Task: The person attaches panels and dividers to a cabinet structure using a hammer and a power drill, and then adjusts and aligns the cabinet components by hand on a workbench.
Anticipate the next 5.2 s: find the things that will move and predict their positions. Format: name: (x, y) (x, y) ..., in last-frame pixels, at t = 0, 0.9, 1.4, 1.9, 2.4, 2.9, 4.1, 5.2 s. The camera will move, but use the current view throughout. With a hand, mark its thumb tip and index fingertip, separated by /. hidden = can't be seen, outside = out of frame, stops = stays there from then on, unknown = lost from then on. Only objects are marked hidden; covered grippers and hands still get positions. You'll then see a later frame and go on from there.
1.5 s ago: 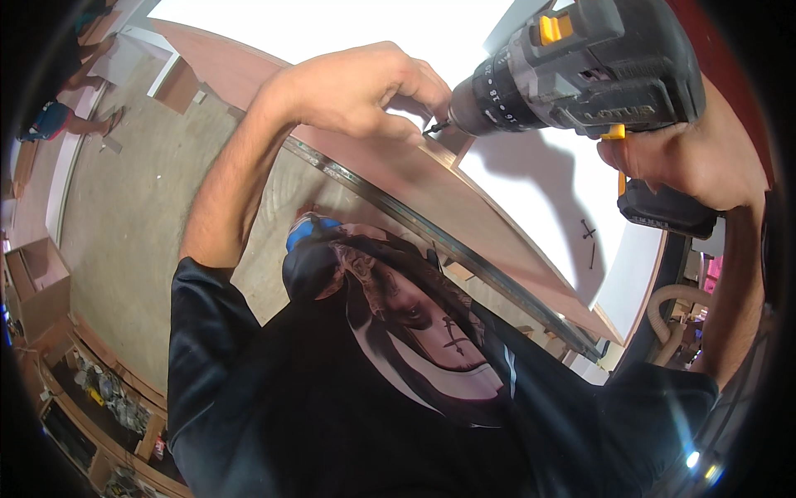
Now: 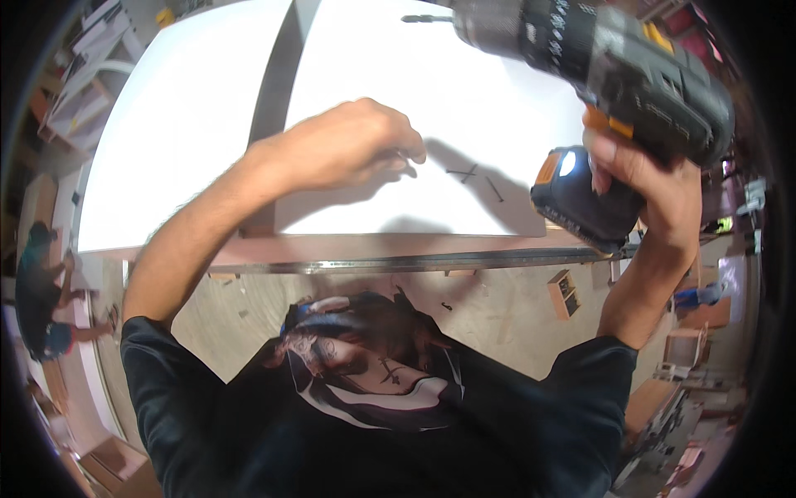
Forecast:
gray and yellow cordless drill: (622, 100) (657, 196) (685, 275) (688, 314) (609, 72) (553, 60) (549, 62) (543, 58)
black screw: (459, 172) (384, 38) (565, 202) (623, 277) (510, 55) (451, 28) (439, 35) (435, 35)
left hand: (391, 156)/(407, 149) (370, 61)/(377, 58) (540, 188)/(535, 176) (607, 269)/(604, 256) (496, 50)/(491, 45) (448, 26)/(438, 23) (434, 27)/(428, 28) (435, 24)/(426, 26)
right hand: (601, 153)/(597, 113) (637, 224)/(644, 196) (663, 300)/(673, 268) (672, 331)/(681, 302) (590, 66)/(589, 66) (512, 9)/(515, 12) (497, 3)/(504, 5) (490, 1)/(497, 3)

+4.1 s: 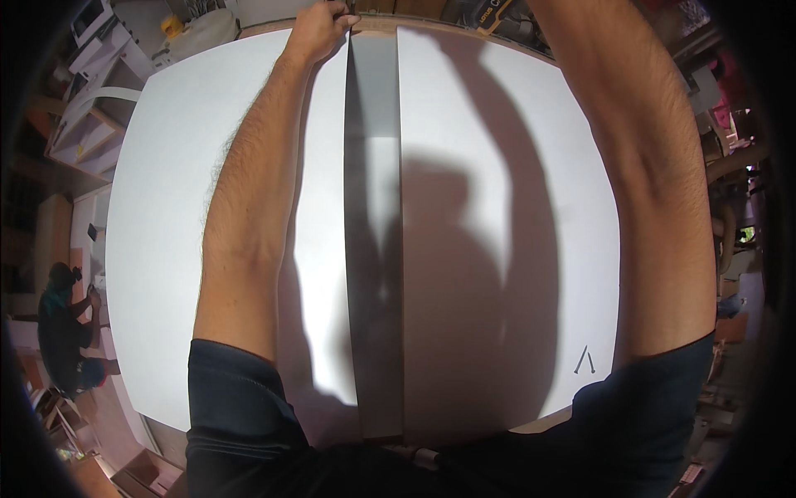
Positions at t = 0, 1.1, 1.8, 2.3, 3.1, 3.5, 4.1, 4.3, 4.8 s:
gray and yellow cordless drill: (488, 15) (479, 12) (475, 9) (475, 9) (471, 8) (470, 10) (468, 8) (473, 21) (698, 422)
left hand: (352, 17)/(348, 20) (352, 13)/(345, 19) (350, 11)/(342, 17) (337, 17)/(344, 17) (337, 16)/(344, 17) (337, 16)/(343, 18) (336, 20)/(342, 20) (339, 25)/(342, 23) (334, 28)/(337, 6)
right hand: outside outside outside outside outside outside outside outside (696, 430)/(708, 403)

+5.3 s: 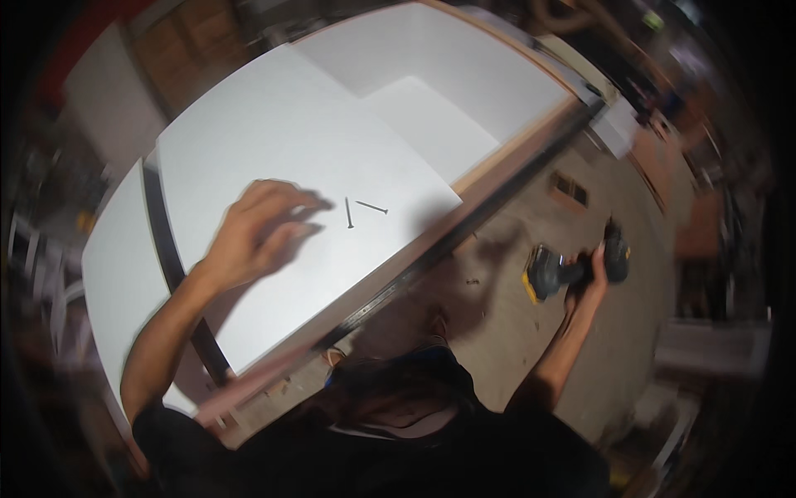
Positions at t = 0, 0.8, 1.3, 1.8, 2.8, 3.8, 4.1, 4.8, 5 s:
gray and yellow cordless drill: (581, 264) (581, 197) (565, 100) (564, 99) hidden hidden hidden hidden hidden
white cabinet panel: (286, 181) (286, 181) (286, 181) (286, 181) (286, 181) (232, 207) (228, 213) stops
pair of black screws: (361, 210) (298, 249) hidden hidden hidden (250, 386) (251, 389) (253, 383) (251, 379)
left hand: (296, 223)/(303, 198) (306, 236)/(298, 240) (247, 282)/(234, 283) (317, 402)/(306, 393) (281, 338)/(247, 363) (249, 350)/(221, 374) (247, 354)/(223, 382) (238, 366)/(217, 389) (236, 362)/(215, 385)
right hand: (601, 248)/(591, 250) (580, 187)/(582, 189) (567, 95)/(565, 94) (566, 81)/(567, 91) (325, 85)/(328, 90) (324, 87)/(329, 89) (318, 87)/(324, 91) (311, 90)/(315, 94) (309, 89)/(312, 95)

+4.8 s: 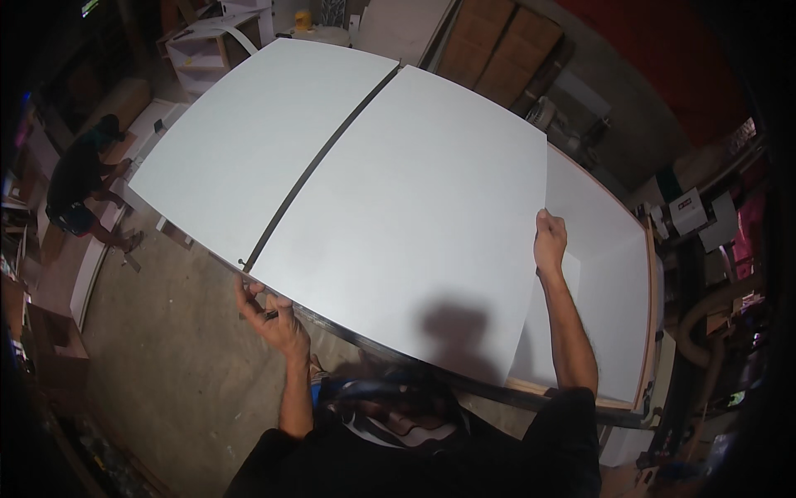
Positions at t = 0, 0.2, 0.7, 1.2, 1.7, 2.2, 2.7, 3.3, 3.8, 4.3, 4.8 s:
white cabinet panel: (413, 214) (411, 215) (415, 214) (405, 216) (400, 220) (407, 225) (388, 232) (391, 220) (399, 239) (399, 242) (418, 238)
pair of black screws: (271, 315) (277, 316) (278, 315) (287, 315) hidden hidden hidden hidden hidden hidden hidden
left hand: (277, 293)/(241, 278) (283, 294)/(244, 276) (287, 294)/(246, 275) (290, 284)/(246, 276) (295, 291)/(250, 283) (293, 295)/(251, 285) (286, 307)/(251, 296) (277, 314)/(243, 301) (289, 316)/(247, 291) (330, 308)/(254, 280) (369, 312)/(284, 274)
right hand: (541, 213)/(537, 214) (541, 212)/(536, 213) (542, 206)/(537, 211) (490, 102)/(504, 91) (432, 77)/(449, 80) (441, 79)/(456, 81) (437, 80)/(445, 83) (409, 85)/(427, 77) (512, 186)/(518, 167) (517, 179)/(517, 162) (501, 175)/(498, 160)

